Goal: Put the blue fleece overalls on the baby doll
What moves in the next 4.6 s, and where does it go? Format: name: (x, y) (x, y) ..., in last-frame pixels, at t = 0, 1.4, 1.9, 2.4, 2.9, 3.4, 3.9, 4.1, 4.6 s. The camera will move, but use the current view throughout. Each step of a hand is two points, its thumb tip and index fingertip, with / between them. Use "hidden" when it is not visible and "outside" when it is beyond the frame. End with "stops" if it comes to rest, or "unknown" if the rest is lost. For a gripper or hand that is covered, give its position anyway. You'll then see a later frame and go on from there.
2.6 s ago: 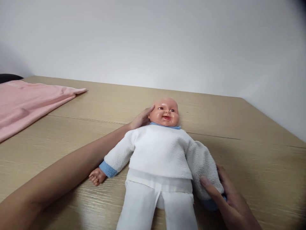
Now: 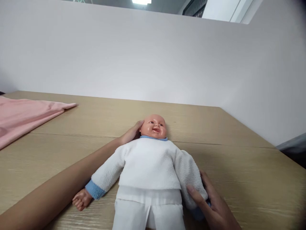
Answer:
baby doll in white outfit: (150, 179) (145, 207) stops

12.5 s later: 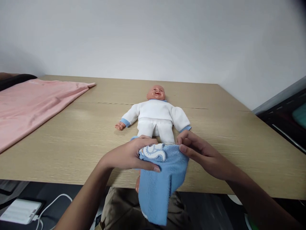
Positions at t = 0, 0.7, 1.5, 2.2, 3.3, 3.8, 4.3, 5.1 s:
blue fleece overalls: (162, 172) (162, 181) (164, 182) (165, 181) (166, 176) (166, 169) (166, 177) (169, 167)
left hand: (162, 175)/(153, 159) (156, 180)/(153, 179) (160, 191)/(155, 183) (161, 189)/(157, 182) (153, 172)/(162, 169) (168, 153)/(160, 153) (169, 182)/(168, 163) (167, 165)/(167, 156)
right hand: (180, 147)/(180, 151) (180, 172)/(179, 177) (180, 172)/(179, 175) (191, 193)/(189, 186) (188, 183)/(194, 170) (178, 159)/(180, 159) unknown

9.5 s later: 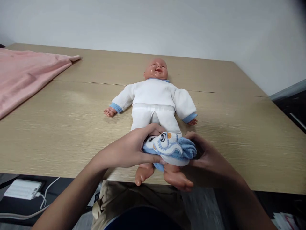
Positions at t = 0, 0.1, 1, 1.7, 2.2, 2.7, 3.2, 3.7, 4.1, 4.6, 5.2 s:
blue fleece overalls: (170, 148) (171, 149) (162, 135) (155, 124) (154, 117) (153, 117) (153, 119) (153, 118) (153, 119) (153, 116) (156, 115)
left hand: (166, 162)/(169, 143) (170, 165)/(168, 143) (137, 124)/(136, 128) (142, 102)/(136, 107) (142, 97)/(142, 99) (139, 95)/(137, 100) (134, 108)/(136, 106) (132, 89)/(131, 94) (134, 99)/(134, 102) (134, 105)/(137, 103) (131, 101)/(131, 103)
right hand: (178, 159)/(183, 147) (184, 166)/(184, 150) (175, 111)/(176, 118) (170, 105)/(170, 109) (170, 95)/(168, 99) (171, 94)/(172, 102) (175, 110)/(171, 111) (169, 94)/(173, 105) (173, 105)/(170, 106) (175, 102)/(169, 104) (174, 98)/(171, 100)

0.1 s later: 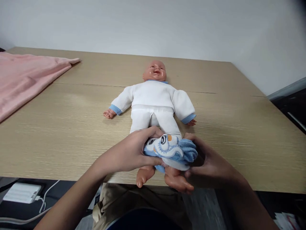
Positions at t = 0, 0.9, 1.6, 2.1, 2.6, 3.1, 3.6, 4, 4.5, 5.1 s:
blue fleece overalls: (171, 150) (161, 136) (154, 125) (153, 118) (152, 118) (153, 120) (152, 119) (153, 120) (153, 117) (155, 116)
left hand: (169, 166)/(167, 144) (136, 126)/(136, 129) (141, 104)/(135, 108) (141, 99)/(141, 101) (138, 96)/(136, 101) (133, 109)/(136, 107) (131, 90)/(130, 95) (133, 100)/(133, 103) (133, 107)/(137, 104) (130, 102)/(130, 105)
right hand: (184, 167)/(183, 151) (174, 112)/(175, 118) (169, 106)/(169, 109) (169, 96)/(167, 100) (169, 95)/(171, 103) (174, 110)/(170, 112) (167, 95)/(172, 106) (172, 106)/(170, 107) (174, 103)/(169, 104) (173, 99)/(170, 101)

